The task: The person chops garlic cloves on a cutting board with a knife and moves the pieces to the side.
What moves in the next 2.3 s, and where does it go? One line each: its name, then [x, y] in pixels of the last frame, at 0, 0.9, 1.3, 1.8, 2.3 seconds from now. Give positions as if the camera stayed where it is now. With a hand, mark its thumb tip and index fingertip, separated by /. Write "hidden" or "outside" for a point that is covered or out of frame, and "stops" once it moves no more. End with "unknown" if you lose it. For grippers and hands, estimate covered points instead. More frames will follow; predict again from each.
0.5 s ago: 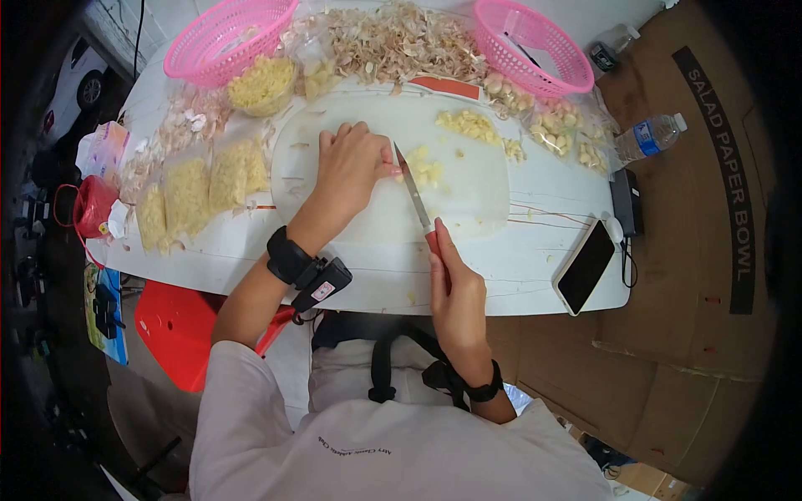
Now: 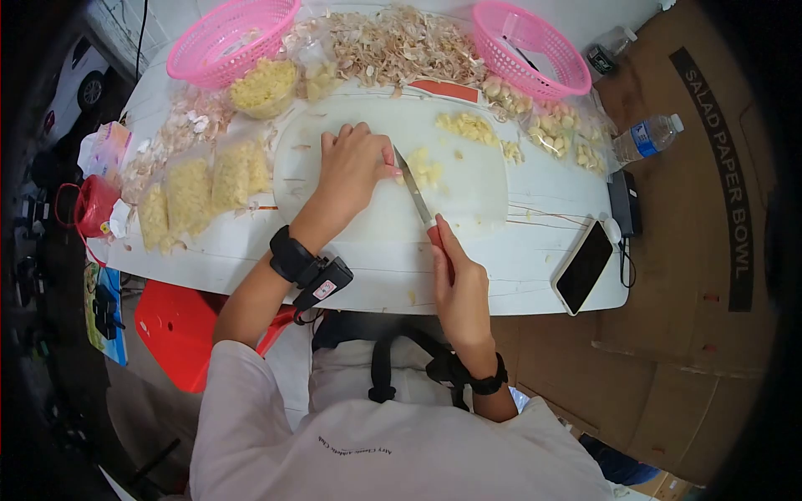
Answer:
red-handled knife: [426, 215] [424, 220] [419, 216] [452, 214] [463, 218]
left hand: [394, 170]/[383, 166] [397, 173]/[378, 167] [395, 174]/[379, 168] [401, 170]/[399, 160] [403, 164]/[411, 152]
right hand: [437, 250]/[442, 214] [436, 258]/[441, 222] [426, 248]/[433, 212] [460, 250]/[465, 219] [469, 254]/[476, 224]

